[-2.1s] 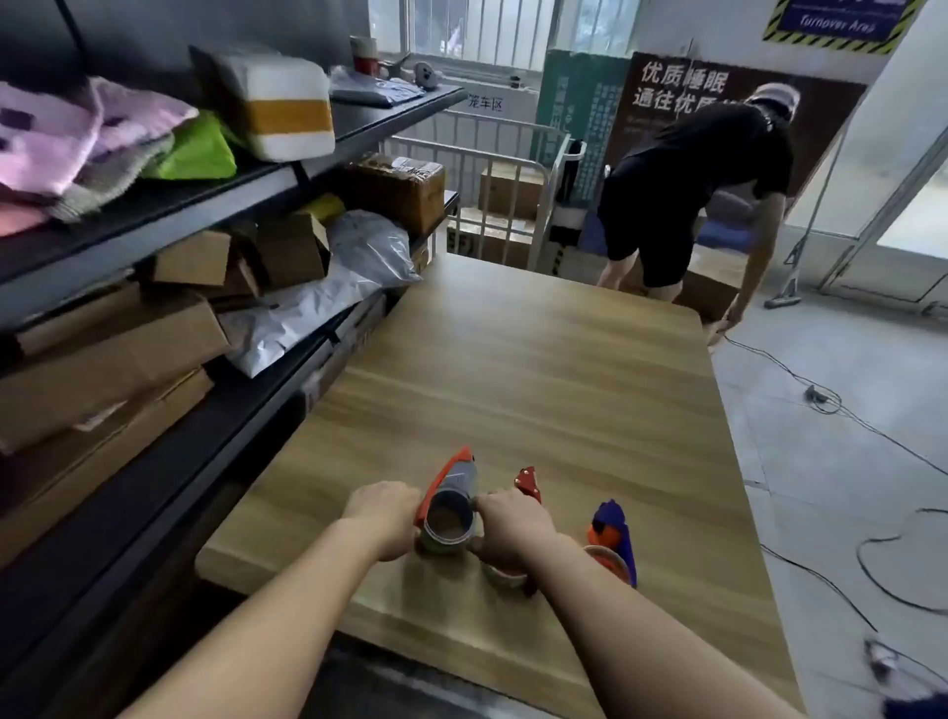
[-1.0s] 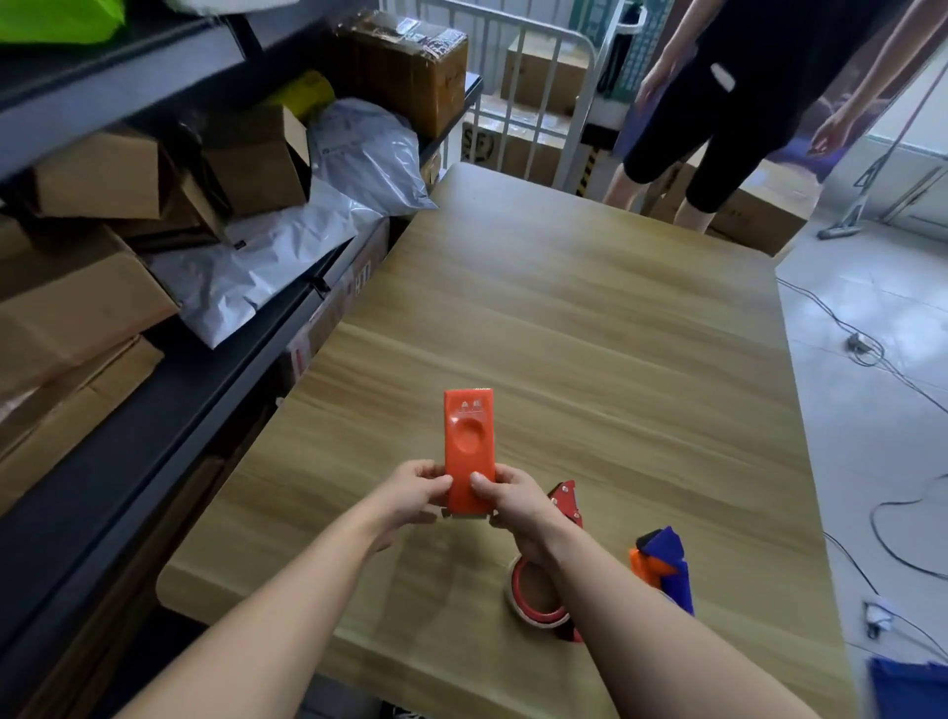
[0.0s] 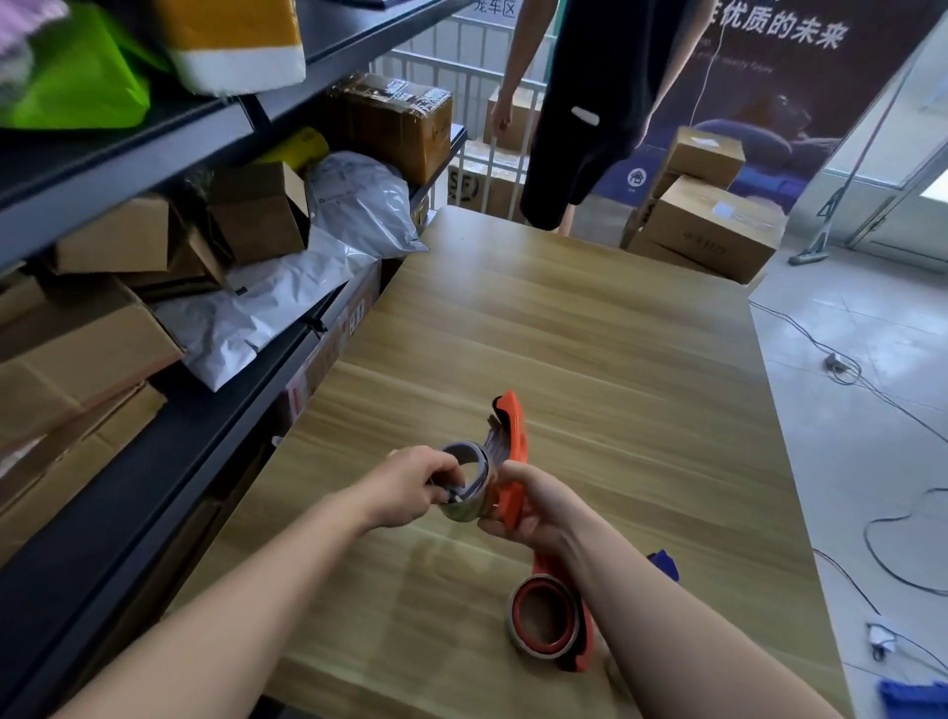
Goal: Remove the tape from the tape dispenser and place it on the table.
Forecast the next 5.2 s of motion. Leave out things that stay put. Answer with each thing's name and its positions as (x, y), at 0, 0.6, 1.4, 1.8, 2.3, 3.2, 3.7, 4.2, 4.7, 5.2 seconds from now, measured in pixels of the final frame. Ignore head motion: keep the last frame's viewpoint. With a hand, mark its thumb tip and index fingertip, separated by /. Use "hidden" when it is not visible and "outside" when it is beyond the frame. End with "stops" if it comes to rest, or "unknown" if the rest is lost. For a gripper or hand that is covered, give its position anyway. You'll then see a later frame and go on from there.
orange and grey tape dispenser: (505, 460) (501, 457) (476, 455) (495, 447) (503, 456) (449, 478) (427, 484) (426, 477) (430, 480) (435, 479)
red metal tape dispenser: (554, 608) (554, 608) (554, 608) (554, 608) (554, 608) (554, 608) (554, 608) (554, 608) (554, 608) (550, 586)
thin yellowish tape roll: (464, 480) (456, 483) (440, 498) (466, 480) (465, 463) (409, 410) (405, 386) (412, 377) (407, 371) (405, 378)
left hand: (447, 489)/(463, 484) (451, 507)/(454, 432) (459, 493)/(446, 466) (486, 531)/(461, 417) (485, 498)/(463, 425) (425, 434)/(389, 377) (414, 407)/(396, 355) (421, 399)/(405, 347) (431, 408)/(423, 371) (506, 534)/(498, 490)
right hand: (487, 482)/(482, 482) (489, 486)/(477, 484) (476, 484)/(472, 477) (483, 460)/(484, 468) (492, 435)/(479, 460) (464, 503)/(469, 469) (432, 469)/(449, 477) (431, 466)/(447, 478) (444, 472)/(454, 482) (554, 574)/(567, 538)

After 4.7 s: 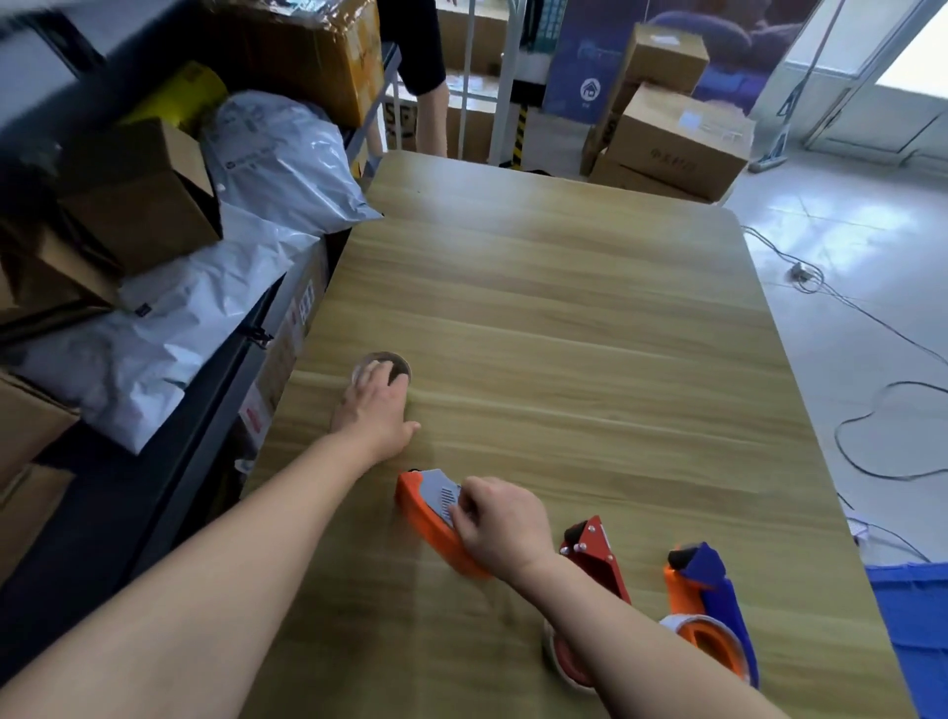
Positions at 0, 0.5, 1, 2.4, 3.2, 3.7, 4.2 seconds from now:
orange and grey tape dispenser: (437, 517) (442, 515) (459, 529) stops
red metal tape dispenser: (590, 584) (573, 585) (568, 574) (616, 481) (560, 449) (520, 444) (500, 435)
thin clear tape roll: (569, 657) (569, 657) (586, 640) (623, 557) (455, 437) (399, 406) (382, 368)
left hand: (420, 418)/(402, 373) (535, 562)/(517, 511) (607, 698)/(557, 575) (604, 582)/(610, 580) (454, 467)/(460, 456) (394, 421)/(392, 415) (381, 383)/(372, 378)
right hand: (451, 502)/(464, 509) (597, 600)/(603, 552) (620, 618)/(615, 612) (651, 542)/(628, 527) (574, 465)/(595, 440) (542, 474)/(545, 434) (514, 460)/(512, 423)

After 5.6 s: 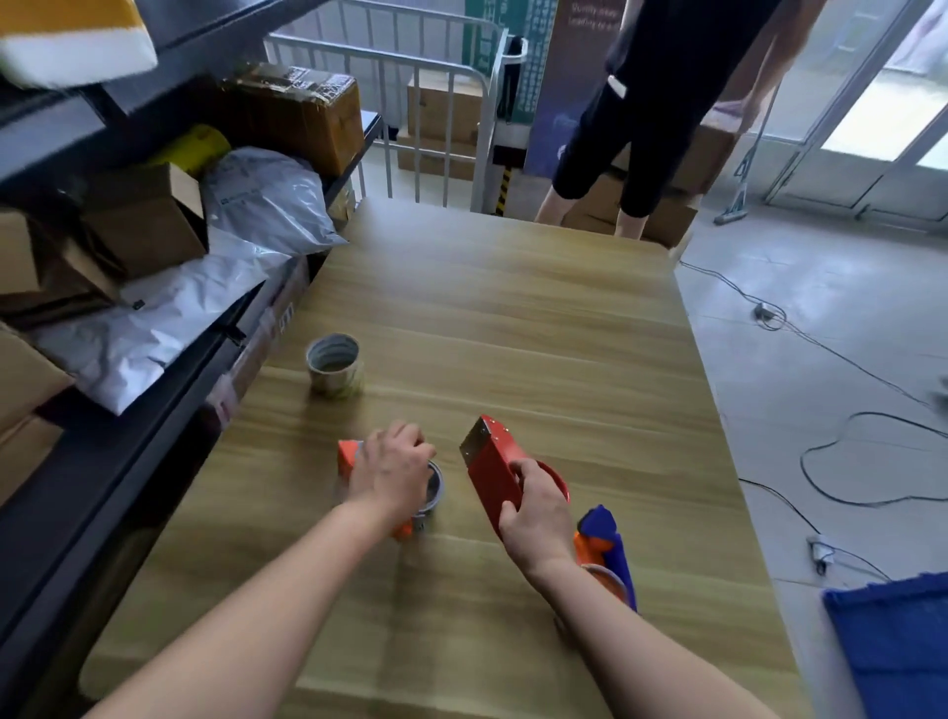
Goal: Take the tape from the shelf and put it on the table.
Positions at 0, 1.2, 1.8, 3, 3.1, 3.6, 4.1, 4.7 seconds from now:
red metal tape dispenser: (499, 474) (484, 567) stops
blue and orange tape dispenser: (603, 556) (603, 556) (598, 569) (646, 475) (646, 460) (618, 444) (521, 422) (457, 397)
thin whitish tape roll: (598, 590) (598, 590) (599, 612) (640, 497) (632, 479) (557, 437) (429, 391) (339, 338)
left hand: (426, 462)/(430, 454) (445, 549)/(448, 528) (567, 606)/(573, 584) (625, 509)/(642, 499) (614, 495)/(631, 482) (544, 450)/(534, 444) (430, 411)/(425, 408) (341, 353)/(339, 355)
right hand: (506, 497)/(510, 460) (508, 564)/(518, 540) (622, 609)/(623, 592) (654, 487)/(634, 488) (648, 475)/(631, 473) (600, 478)/(625, 434) (520, 441)/(533, 407) (460, 421)/(474, 388)

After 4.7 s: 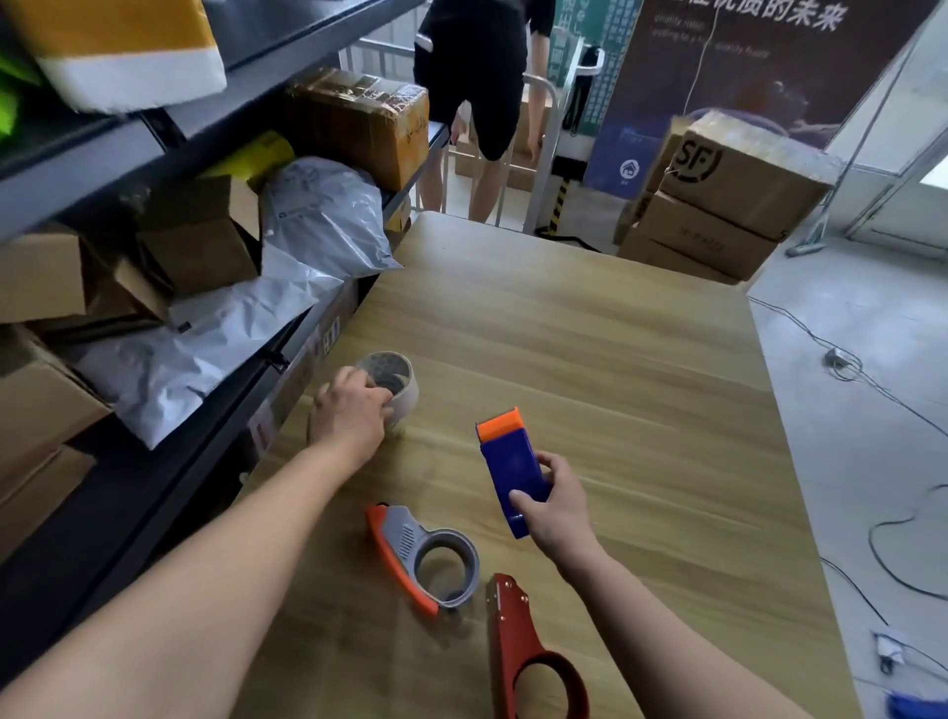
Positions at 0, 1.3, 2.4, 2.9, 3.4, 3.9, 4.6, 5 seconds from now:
orange and grey tape dispenser: (421, 557) (421, 557) (421, 557) (404, 593) (407, 622) (398, 639) stops
red metal tape dispenser: (526, 660) (526, 660) (526, 660) (533, 682) outside outside outside hidden
blue and orange tape dispenser: (512, 471) (604, 554) outside outside outside outside outside hidden
left hand: (387, 402)/(384, 402) (502, 542)/(499, 512) (465, 643)/(485, 586) (438, 680)/(434, 662) (418, 704)/(395, 682) outside unknown
right hand: (512, 496)/(529, 456) (601, 582)/(603, 524) outside/(640, 687) outside/(549, 703) outside/(527, 697) outside unknown

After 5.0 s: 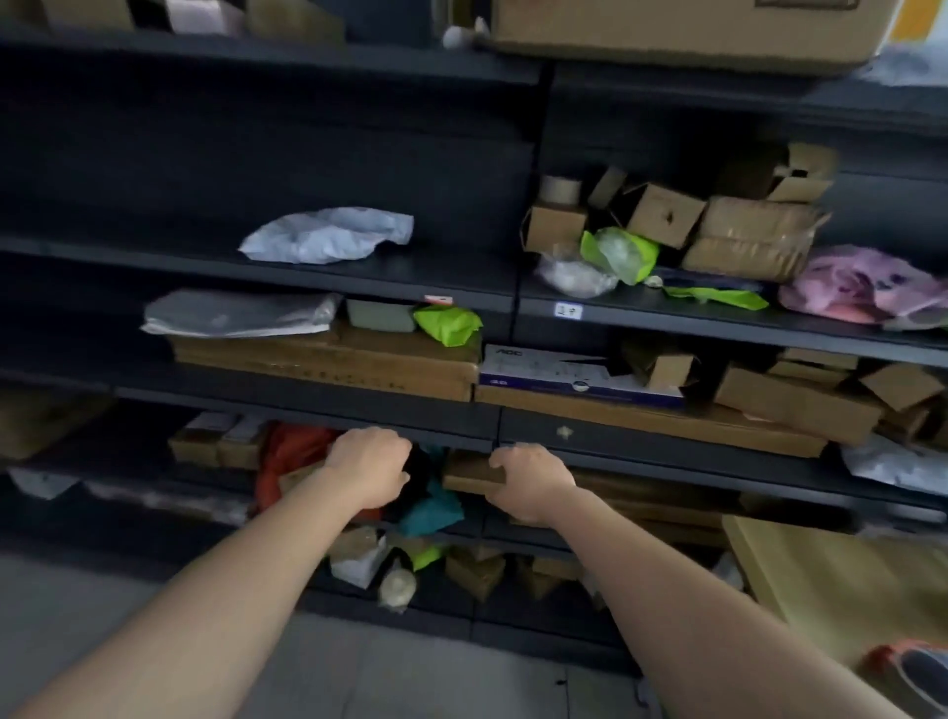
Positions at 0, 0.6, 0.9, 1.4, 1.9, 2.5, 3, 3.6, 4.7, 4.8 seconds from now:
left hand: (410, 468)/(401, 457) (98, 472)/(91, 463) outside outside outside outside outside outside outside outside
right hand: (489, 490)/(494, 462) (213, 464)/(220, 440) (102, 444)/(115, 423) outside outside outside outside outside outside outside

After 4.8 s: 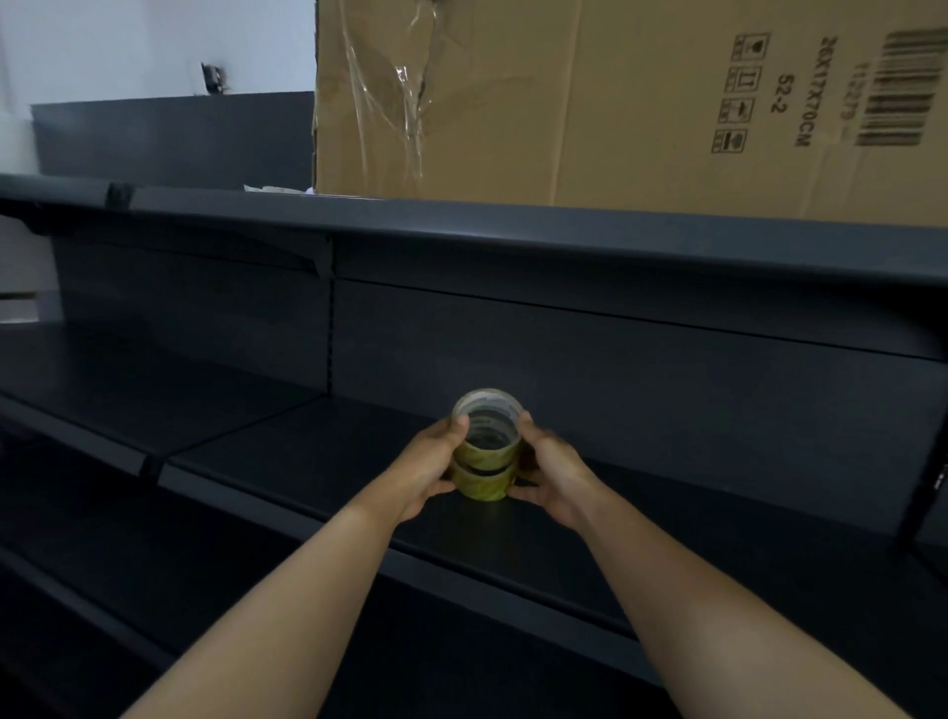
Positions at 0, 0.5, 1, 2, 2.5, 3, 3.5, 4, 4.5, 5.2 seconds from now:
yellow-green tape roll: (487, 422) (493, 425) (533, 417) (522, 417) (539, 420) (559, 469) (569, 486) (572, 489) (570, 499) (822, 536)
yellow-green tape roll: (486, 452) (491, 451) (525, 444) (501, 475) (504, 466) (445, 448) (440, 476) (450, 478) (431, 470) (608, 466)
yellow-green tape roll: (483, 482) (483, 482) (483, 482) (483, 482) (483, 482) (483, 482) (483, 482) (483, 482) (508, 488) (705, 503)
left hand: (470, 412)/(475, 414) (475, 432)/(481, 408) (516, 437)/(504, 393) (500, 414)/(489, 440) (519, 493)/(504, 421) (469, 452)/(428, 416) (463, 482)/(440, 450) (489, 498)/(488, 472) (496, 493)/(492, 483) (674, 532)/(671, 497)
right hand: (517, 410)/(509, 424) (518, 422)/(506, 423) (529, 417)/(522, 414) (516, 406)/(534, 462) (559, 383)/(556, 444) (589, 436)/(581, 487) (595, 482)/(599, 512) (589, 463)/(602, 476) (572, 496)/(560, 503) (799, 547)/(791, 559)

